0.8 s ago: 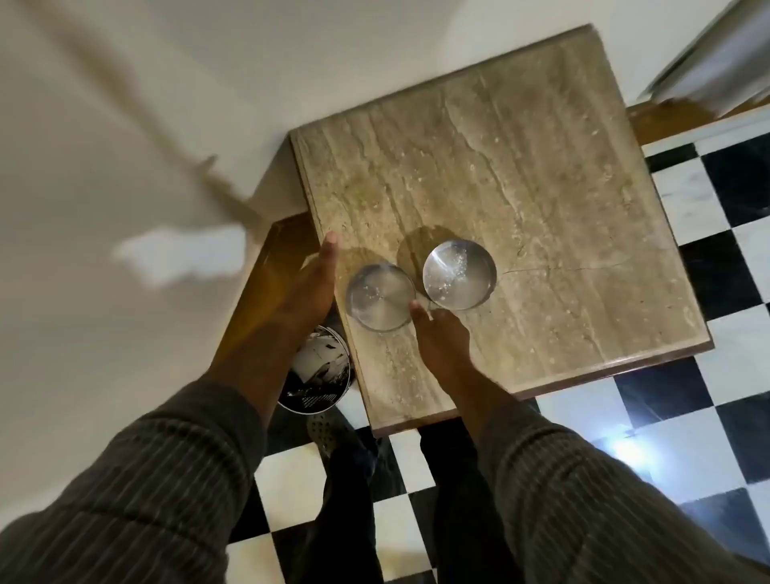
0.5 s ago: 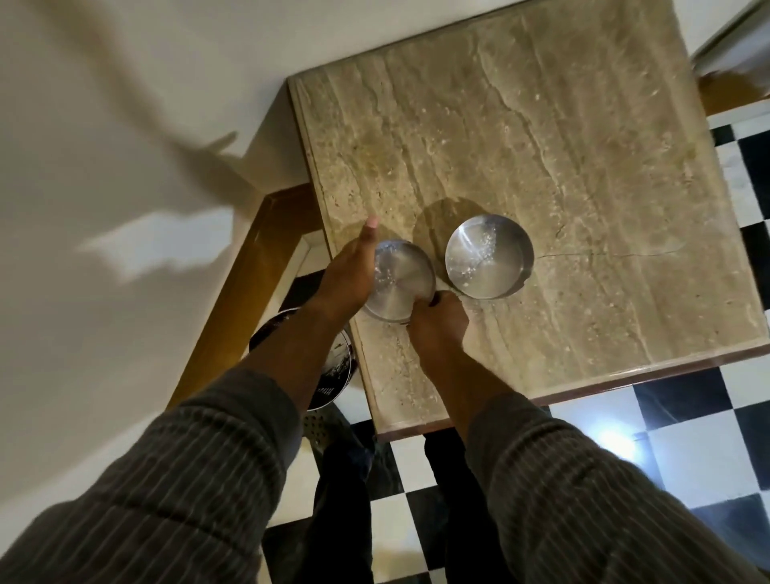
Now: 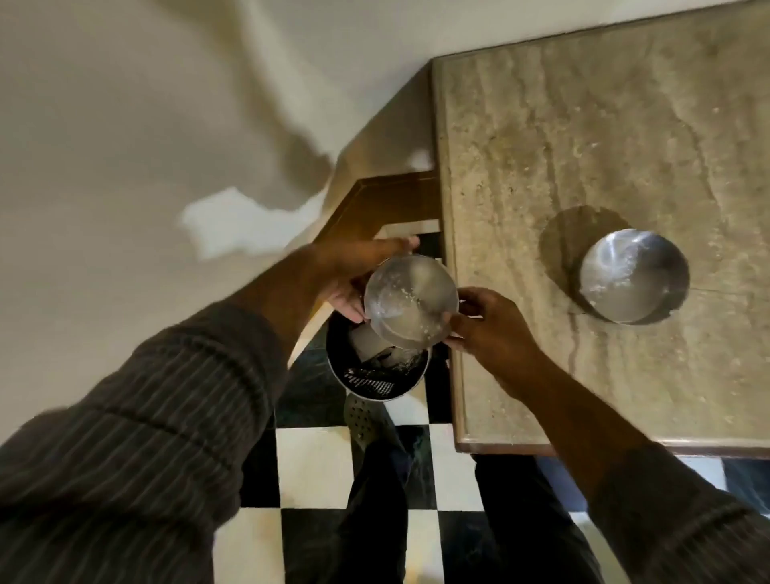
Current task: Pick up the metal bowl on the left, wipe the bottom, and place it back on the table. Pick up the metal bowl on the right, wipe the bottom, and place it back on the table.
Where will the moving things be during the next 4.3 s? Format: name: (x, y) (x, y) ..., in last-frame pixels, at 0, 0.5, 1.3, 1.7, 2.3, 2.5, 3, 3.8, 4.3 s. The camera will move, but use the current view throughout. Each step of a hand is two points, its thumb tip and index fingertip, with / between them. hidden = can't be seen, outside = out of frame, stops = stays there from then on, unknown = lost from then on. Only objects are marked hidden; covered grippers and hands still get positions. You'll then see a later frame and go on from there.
round steel bowl: (411, 301) (362, 334) (372, 316) (371, 338) (475, 293) (509, 294) (521, 294) stops
round steel bowl: (634, 277) (634, 277) (634, 277) (634, 277) (634, 277) (634, 277) (628, 280) (559, 260) (374, 312)
left hand: (420, 237)/(387, 277) (375, 352)/(384, 298) (376, 360)/(370, 269) (362, 329)/(357, 306) (475, 226)/(470, 263) (566, 225)/(533, 260) (613, 207)/(574, 220) (587, 157)/(561, 203) (359, 239)/(356, 271)
right hand: (442, 316)/(446, 296) (372, 371)/(377, 307) (348, 370)/(396, 254) (374, 368)/(373, 332) (511, 298)/(501, 293) (538, 309)/(528, 301) (675, 308)/(636, 320) (627, 267)/(614, 263) (395, 325)/(400, 303)

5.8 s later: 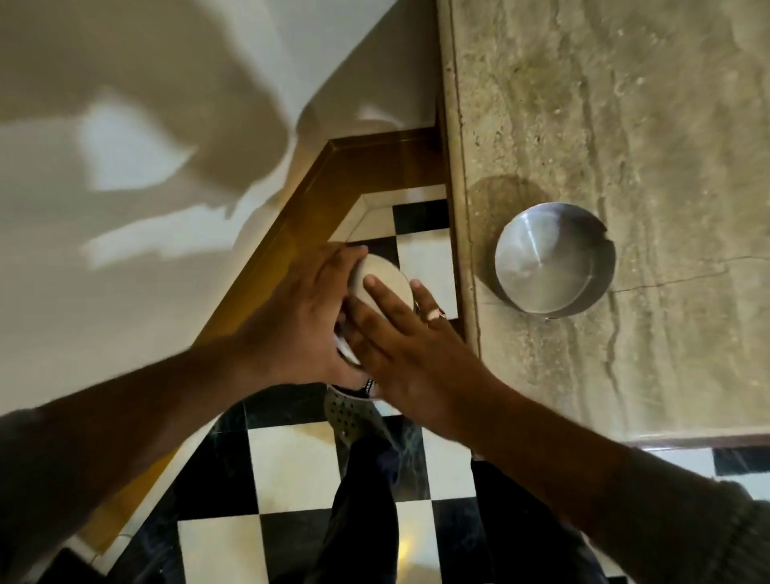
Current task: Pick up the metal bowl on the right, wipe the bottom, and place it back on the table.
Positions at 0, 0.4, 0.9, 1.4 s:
round steel bowl: (374, 303) (385, 293) (659, 224) (715, 231)
left hand: (379, 374)/(364, 251) (325, 208)/(351, 245) (611, 116)/(621, 167) (745, 135)/(677, 192)
right hand: (372, 385)/(349, 313) (425, 287)/(416, 268) (715, 231)/(702, 221) outside/(745, 250)

